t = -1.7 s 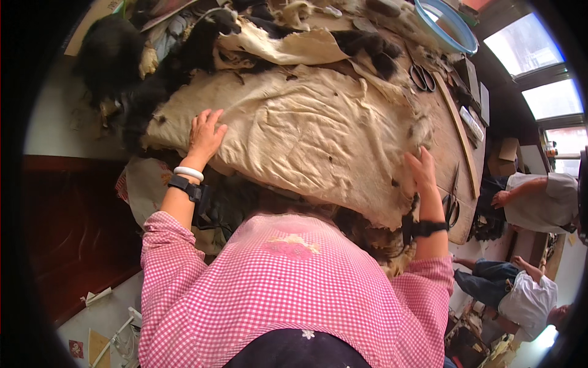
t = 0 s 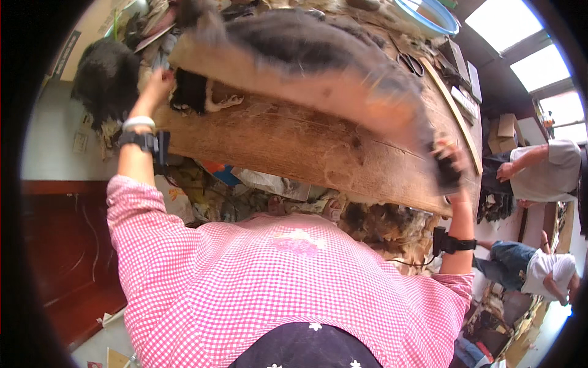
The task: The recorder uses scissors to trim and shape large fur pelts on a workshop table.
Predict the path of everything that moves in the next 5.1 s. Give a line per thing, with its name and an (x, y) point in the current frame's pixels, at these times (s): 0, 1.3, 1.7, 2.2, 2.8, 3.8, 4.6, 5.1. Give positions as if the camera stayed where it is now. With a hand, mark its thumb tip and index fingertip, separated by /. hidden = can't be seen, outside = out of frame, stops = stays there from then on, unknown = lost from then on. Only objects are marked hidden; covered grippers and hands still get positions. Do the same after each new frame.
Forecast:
large dark fur pelt with pale underside: (312, 69) (340, 118) (345, 122) (347, 118) (349, 130) (343, 132) stops
large black-handled scissors: (456, 181) (456, 181) (456, 181) (456, 181) (455, 176) (375, 238) (346, 242) (344, 234)
left hand: (170, 79)/(169, 74) (342, 187)/(351, 171) (324, 195)/(337, 174) (320, 197)/(325, 192) (340, 170)/(342, 146) (347, 202)/(349, 207) (344, 212)/(341, 218) (342, 215)/(337, 221)
right hand: (439, 166)/(437, 149) (412, 208)/(409, 203) (410, 208)/(411, 204) (338, 160)/(329, 135) (446, 181)/(455, 171) (377, 239)/(369, 232) (350, 244)/(333, 243) (353, 229)/(329, 241)

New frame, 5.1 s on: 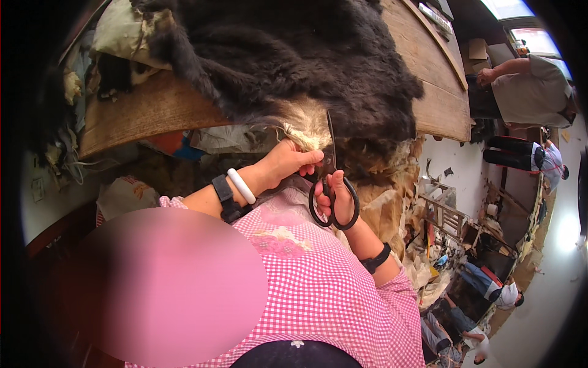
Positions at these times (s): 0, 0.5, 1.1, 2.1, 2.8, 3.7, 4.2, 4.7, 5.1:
large dark fur pelt with pale underside: (294, 55) (298, 55) (291, 60) (291, 57) (285, 53) (289, 53) (287, 51) (286, 46) (277, 43)
large black-handled scissors: (333, 178) (332, 163) (376, 163) (361, 113) (348, 97) (365, 77) (328, 78) (298, 76) (281, 87)
left hand: (324, 155)/(320, 164) (322, 160)/(320, 169) (305, 142)/(308, 140) (305, 141)/(306, 133) (306, 146)/(304, 132) (306, 149)/(305, 135) (304, 150)/(304, 137) (305, 153)/(307, 140) (299, 155)/(302, 143)
right hand: (342, 168)/(317, 191) (340, 150)/(312, 174) (362, 168)/(377, 172) (362, 111)/(375, 137) (348, 98)/(368, 119) (381, 71)/(382, 93) (342, 73)/(357, 93) (311, 76)/(329, 76) (295, 78)/(317, 81)

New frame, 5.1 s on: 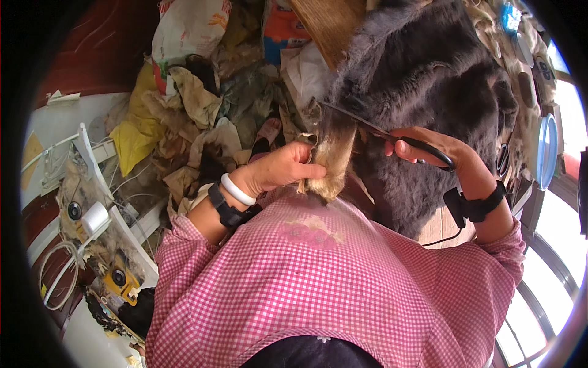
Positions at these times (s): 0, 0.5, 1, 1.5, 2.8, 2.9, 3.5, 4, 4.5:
large dark fur pelt with pale underside: (418, 101) (418, 94) (420, 94) (414, 96) (454, 129) (453, 130) (440, 134) (432, 127) (412, 98)
large black-handled scissors: (390, 137) (377, 128) (345, 121) (416, 184) (434, 216) (434, 216) (435, 218) stops
left hand: (326, 172)/(337, 168) (309, 165)/(321, 165) (292, 164)/(293, 170) (286, 83)/(289, 57) (413, 67)/(428, 50) (408, 62)/(414, 44) (288, 84)/(293, 67) (320, 10)/(323, 8) (272, 54)/(281, 56)
right hand: (402, 145)/(400, 157) (376, 145)/(391, 145) (339, 141)/(371, 139) (397, 190)/(413, 200) (423, 221)/(436, 225) stops

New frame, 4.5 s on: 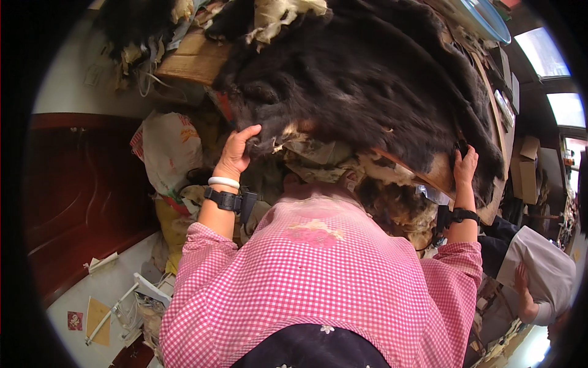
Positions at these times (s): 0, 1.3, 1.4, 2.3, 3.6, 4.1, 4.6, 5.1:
large dark fur pelt with pale underside: (367, 78) (372, 79) (370, 78) (368, 66) (360, 80) (351, 88) (356, 85) (357, 87)
large black-handled scissors: (460, 145) (460, 148) (460, 148) (460, 148) (383, 176) (338, 188) (320, 174) (314, 165)
left hand: (259, 125)/(264, 122) (286, 79)/(273, 54) (287, 75)/(272, 53) (328, 117)/(329, 87) (315, 126)/(314, 125) (312, 131)/(310, 131) (315, 136)/(312, 135) (314, 145)/(311, 142)
right hand: (457, 151)/(468, 144) (422, 144)/(429, 139) (423, 137)/(428, 131) (433, 120)/(436, 114) (385, 176)/(375, 183) (339, 198)/(340, 199) (324, 167)/(315, 186) (323, 156)/(303, 174)

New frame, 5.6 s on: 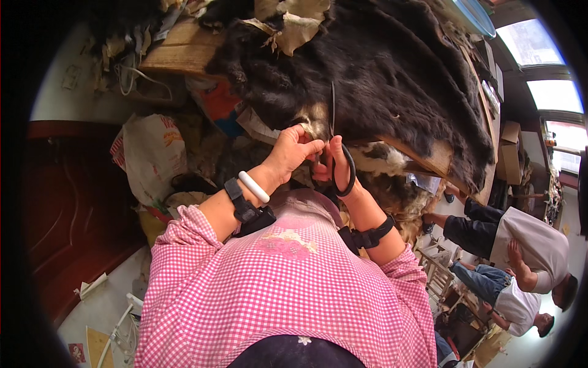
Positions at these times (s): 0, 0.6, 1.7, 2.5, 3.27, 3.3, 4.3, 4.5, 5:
large dark fur pelt with pale underside: (367, 78) (365, 73) (362, 69) (367, 64) (366, 62) (365, 63) (357, 60) (351, 61) (346, 59)
large black-handled scissors: (334, 150) (359, 140) (384, 112) (371, 130) (374, 118) (368, 114) (354, 104) (369, 96) (346, 95)
left hand: (325, 144)/(322, 140) (320, 146)/(311, 143) (300, 134)/(310, 136) (302, 121)/(296, 111) (309, 119)/(293, 110) (310, 119)/(293, 110) (302, 128)/(285, 115) (301, 132)/(284, 116) (300, 129)/(275, 110)
right hand: (340, 134)/(316, 159) (355, 148)/(376, 156) (384, 114)/(395, 130) (374, 132)/(383, 140) (373, 117)/(383, 138) (370, 114)/(380, 137) (351, 108)/(371, 119) (370, 95)/(383, 118) (349, 95)/(363, 111)

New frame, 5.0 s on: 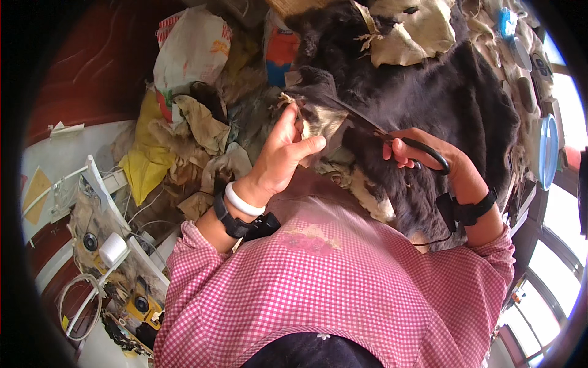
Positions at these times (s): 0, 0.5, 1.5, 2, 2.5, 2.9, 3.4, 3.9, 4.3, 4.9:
large dark fur pelt with pale underside: (418, 110) (411, 99) (414, 85) (408, 82) (405, 74) (411, 77) (422, 101) (443, 130) (474, 179) (468, 203)
large black-handled scissors: (390, 138) (375, 129) (384, 120) (369, 112) (354, 107) (351, 108) (350, 141) (417, 168) (435, 207) (425, 230)
left hand: (326, 136)/(319, 100) (319, 143)/(320, 107) (307, 107)/(307, 92) (305, 108)/(317, 94) (303, 104)/(311, 100) (309, 112)/(327, 97) (295, 139)/(308, 122) (297, 86)/(313, 85) (383, 227)/(402, 229) (417, 176)/(432, 160)
right hand: (393, 143)/(393, 161) (375, 140)/(388, 147) (391, 129)/(396, 145) (372, 124)/(380, 129) (362, 117)/(369, 129) (347, 121)/(361, 127) (345, 167)/(366, 152) (406, 176)/(401, 187) (418, 199)/(409, 198) (407, 231)/(413, 232)

